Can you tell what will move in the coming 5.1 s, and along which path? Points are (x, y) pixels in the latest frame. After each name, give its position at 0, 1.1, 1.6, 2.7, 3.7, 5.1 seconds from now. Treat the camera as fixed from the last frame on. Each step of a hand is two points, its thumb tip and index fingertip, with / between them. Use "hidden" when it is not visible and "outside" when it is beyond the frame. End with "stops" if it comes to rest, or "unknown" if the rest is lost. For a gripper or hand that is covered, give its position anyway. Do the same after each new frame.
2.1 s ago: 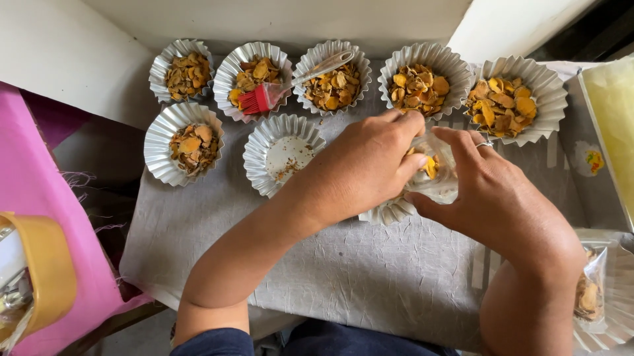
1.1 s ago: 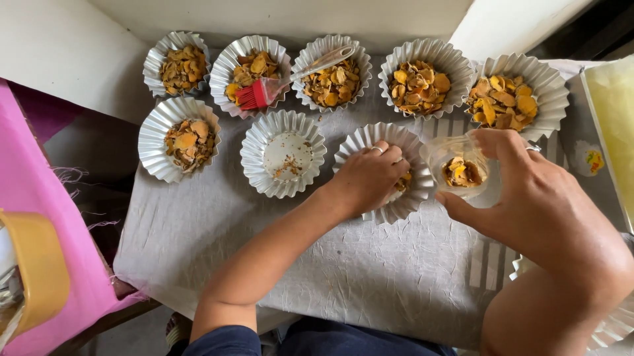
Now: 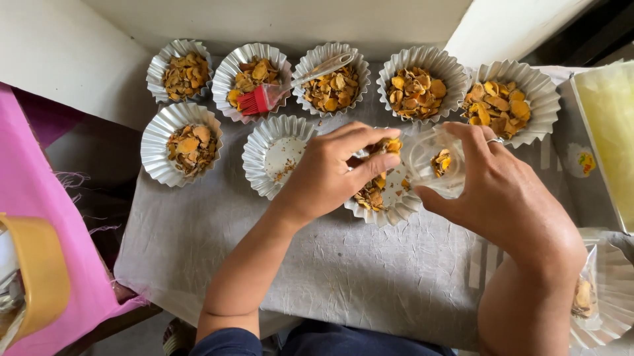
left hand: (395, 164)/(398, 131) (370, 196)/(383, 166) (384, 190)/(381, 168) (403, 163)/(414, 161) (384, 188)/(393, 179) (363, 186)/(389, 168)
right hand: (422, 195)/(451, 125) (427, 202)/(453, 130) (425, 205)/(451, 136) (415, 207)/(437, 144) (437, 202)/(466, 134) (427, 206)/(446, 139)

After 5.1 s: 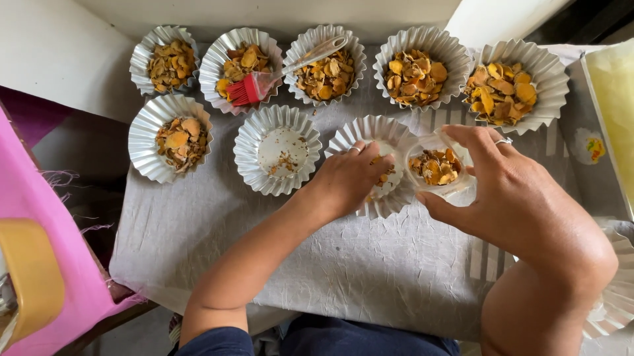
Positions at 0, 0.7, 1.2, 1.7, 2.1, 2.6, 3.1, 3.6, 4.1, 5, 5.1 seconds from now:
clear zip bag of dried slices: (437, 165) (437, 167) (443, 169) (449, 171) (441, 163) (442, 164) (442, 163) (438, 166) (439, 166) (445, 169) (450, 166)
left hand: (361, 181)/(388, 162) (376, 183)/(383, 173) (425, 166)/(441, 152) (420, 162)/(448, 164) (362, 165)/(381, 162) (360, 185)/(366, 187) (384, 181)/(375, 170) (335, 185)/(363, 170) (345, 185)/(373, 173) (424, 163)/(440, 148) (425, 166)/(445, 149)

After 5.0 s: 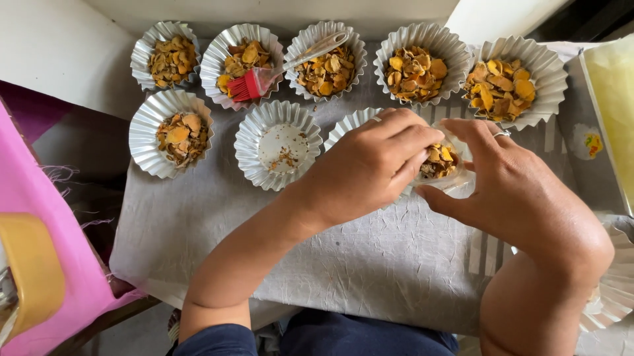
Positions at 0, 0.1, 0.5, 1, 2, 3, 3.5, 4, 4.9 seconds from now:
left hand: (422, 154)/(438, 138) (423, 157)/(444, 140) (350, 154)/(372, 138) (359, 171)/(377, 166) (350, 173)/(358, 183) (380, 153)/(386, 152) (430, 151)/(436, 134) (337, 173)/(359, 176) (436, 169)/(420, 146)
right hand: (427, 197)/(447, 122) (430, 197)/(449, 123) (430, 197)/(456, 123) (431, 197)/(453, 123) (432, 197)/(453, 125) (427, 199)/(447, 125) (427, 199)/(446, 125) (432, 198)/(456, 124) (427, 196)/(465, 132)

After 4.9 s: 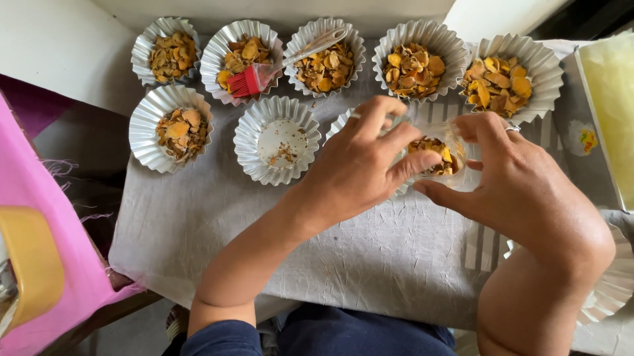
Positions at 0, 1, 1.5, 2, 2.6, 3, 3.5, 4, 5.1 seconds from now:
clear zip bag of dried slices: (437, 153) (404, 227) (397, 228) (379, 223) (378, 192) (380, 167) (377, 148) (388, 155) (398, 162)
left hand: (431, 162)/(416, 140) (396, 257)/(380, 230) (378, 239)/(378, 222) (385, 203)/(390, 191) (385, 153)/(388, 151) (380, 118)/(379, 116) (353, 102)/(362, 105) (350, 120)/(350, 137) (352, 127)/(358, 118)
right hand: (422, 190)/(459, 128) (435, 235)/(419, 215) (428, 237)/(416, 218) (416, 188)/(414, 174) (421, 135)/(429, 132) (424, 109)/(421, 98) (439, 91)/(430, 73) (452, 119)/(432, 98) (447, 95)/(444, 101)

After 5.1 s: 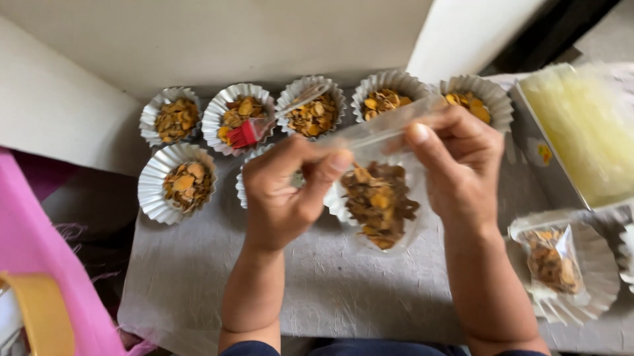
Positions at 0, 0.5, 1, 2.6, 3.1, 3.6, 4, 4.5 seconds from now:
clear zip bag of dried slices: (381, 188) (632, 238) outside outside outside outside (623, 264) (565, 256)
fluted metal tin: (347, 193) (347, 193) (347, 193) (401, 217) (514, 265) (581, 273) (611, 287) (576, 287)
left hand: (341, 164)/(345, 157) (323, 169)/(327, 139) (354, 180)/(352, 151) (370, 255)/(381, 253) (466, 287)/(469, 285) (531, 282)/(533, 285) (558, 298)/(552, 293) (483, 278)/(498, 290)

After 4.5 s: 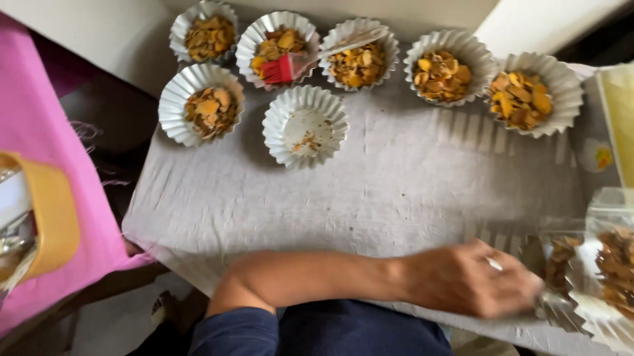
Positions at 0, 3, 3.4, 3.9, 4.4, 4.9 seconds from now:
empty fluted metal tin: (305, 127) hidden (445, 184) (460, 162) stops
fluted metal tin of dried slices: (201, 105) (203, 104) (207, 122) (343, 153) (362, 142) (362, 142)
left hand: (507, 262)/(519, 277) (223, 153)/(210, 134) (212, 162)/(215, 160) (338, 196)/(340, 193) (360, 194)/(370, 185) (309, 68)/(319, 51)
right hand: (576, 300)/(593, 259) (501, 296)/(524, 259) (431, 230)/(459, 209) (456, 213)/(488, 195) (578, 312)/(606, 283) (423, 237)/(424, 210)

